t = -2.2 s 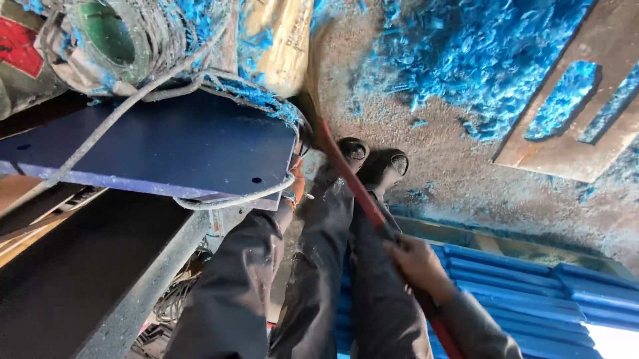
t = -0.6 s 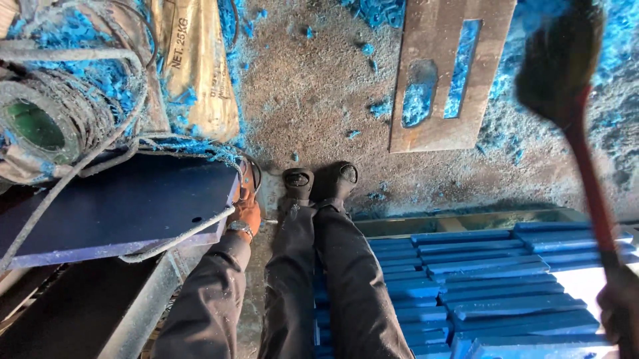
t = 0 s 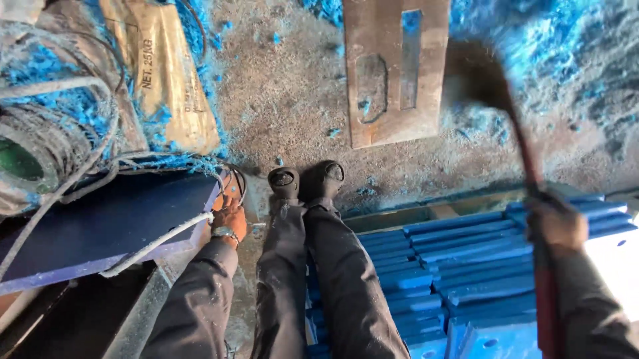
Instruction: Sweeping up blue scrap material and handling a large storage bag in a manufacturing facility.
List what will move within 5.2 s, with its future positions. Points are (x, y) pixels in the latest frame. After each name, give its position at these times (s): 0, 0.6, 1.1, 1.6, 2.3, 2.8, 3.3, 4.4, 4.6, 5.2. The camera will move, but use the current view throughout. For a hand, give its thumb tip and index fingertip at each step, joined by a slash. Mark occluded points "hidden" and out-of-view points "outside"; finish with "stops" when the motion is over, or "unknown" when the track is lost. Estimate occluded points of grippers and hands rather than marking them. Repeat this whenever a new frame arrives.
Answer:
grass broom with red handle: (519, 135) (346, 178) (286, 141) (285, 66) outside outside outside outside outside (208, 78)
thin dark machine cable: (240, 182) (245, 182) (245, 177) (229, 158) outside outside outside outside outside outside
left hand: (239, 211)/(238, 200) (246, 212)/(245, 210) (250, 211)/(248, 202) (265, 176)/(250, 163) (247, 51)/(252, 71) outside/(202, 8) outside outside/(83, 2) (94, 14)/(105, 19) (91, 8)/(103, 27)
right hand: (526, 205)/(526, 197) (415, 300)/(408, 277) (330, 236)/(332, 222) (303, 188)/(304, 174) (219, 24)/(230, 56) unknown

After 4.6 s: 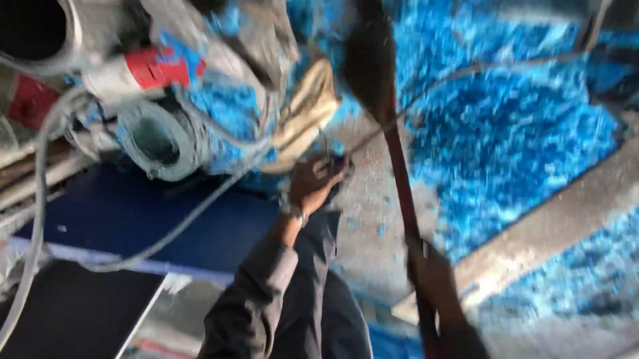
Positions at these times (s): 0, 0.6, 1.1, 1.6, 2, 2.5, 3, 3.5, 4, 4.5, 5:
grass broom with red handle: (396, 155) (350, 209) (385, 175) (464, 235) (443, 230) (393, 158) (370, 149) (388, 164) (461, 259) (465, 213) (408, 225)
thin dark machine cable: (404, 110) (407, 124) (416, 127) (422, 139) (423, 128) (439, 119) (420, 118) (415, 112) (440, 116) (454, 134) (456, 162)
left hand: (344, 171)/(341, 163) (352, 179)/(341, 177) (348, 169)/(339, 179) (335, 173)/(330, 181) (322, 158)/(323, 155) (317, 157)/(322, 153) (301, 151)/(306, 149) (298, 155)/(302, 151) (308, 148)/(312, 145) (334, 140)/(336, 141) (341, 230)/(338, 216)
right hand: (403, 258)/(403, 259) (373, 294)/(370, 288) (393, 235)/(384, 237) (423, 260)/(412, 265) (396, 315)/(385, 308) (382, 238)/(372, 245) (373, 215)/(360, 220) (375, 241)/(358, 253) (424, 270)/(414, 267) (427, 228)/(415, 238) (375, 277)/(363, 284)

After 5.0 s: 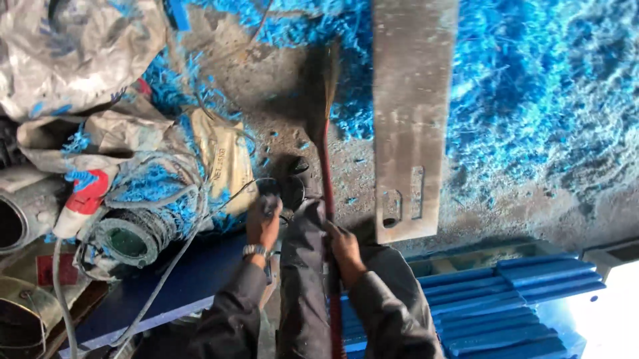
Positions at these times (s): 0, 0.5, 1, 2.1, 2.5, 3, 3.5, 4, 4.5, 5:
grass broom with red handle: (326, 165) (430, 173) (502, 218) outside outside outside outside outside outside outside
thin dark machine cable: (205, 100) (293, 87) (293, 87) hidden hidden hidden hidden hidden hidden hidden
left hand: (279, 207)/(273, 199) (316, 264)/(316, 253) (380, 308)/(371, 306) outside outside outside outside outside outside unknown
right hand: (332, 222)/(327, 235) (463, 254)/(462, 261) (609, 346)/(603, 350) outside outside outside outside outside outside unknown

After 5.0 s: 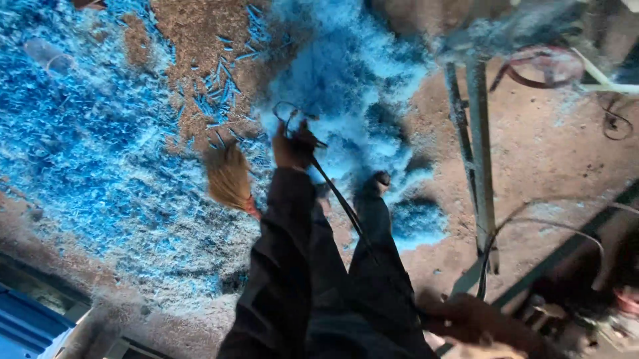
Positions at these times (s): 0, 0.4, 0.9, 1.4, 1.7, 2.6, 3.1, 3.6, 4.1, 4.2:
black power tool cord: (344, 204) (363, 210) outside outside outside hidden hidden hidden hidden hidden
left hand: (273, 110)/(301, 118) (202, 144)/(190, 133) outside (401, 243)/(395, 231) (303, 234)/(300, 232) (180, 223)/(187, 226) (66, 91)/(80, 93) (116, 14)/(126, 23) outside outside
right hand: (434, 328)/(430, 322) (492, 290)/(496, 292) outside/(634, 256) outside outside (351, 119)/(350, 121) (267, 8)/(279, 25) outside outside outside

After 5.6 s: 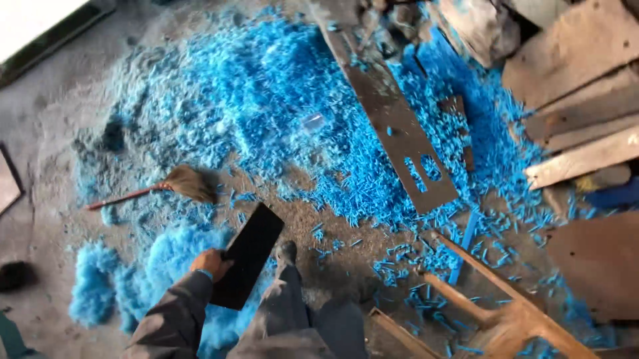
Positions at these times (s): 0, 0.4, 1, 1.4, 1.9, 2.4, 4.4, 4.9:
small dark rectangular stool: (247, 256) (188, 250) (132, 219) (95, 191) (74, 145) (9, 97) hidden hidden
brown plastic chair: hidden hidden (200, 70) outside outside outside hidden hidden
left hand: (231, 259)/(224, 252) (177, 257)/(172, 256) (123, 227)/(120, 234) (88, 194)/(90, 207) (64, 144)/(72, 158) outside/(6, 107) outside outside

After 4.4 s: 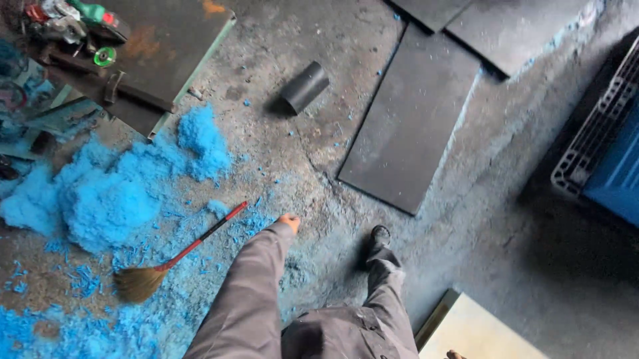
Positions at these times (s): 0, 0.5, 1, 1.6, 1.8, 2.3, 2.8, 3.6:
left hand: (301, 215)/(299, 215) (271, 205)/(274, 209) (226, 93)/(231, 99) (232, 45)/(231, 50) (220, 44)/(220, 49) outside outside outside

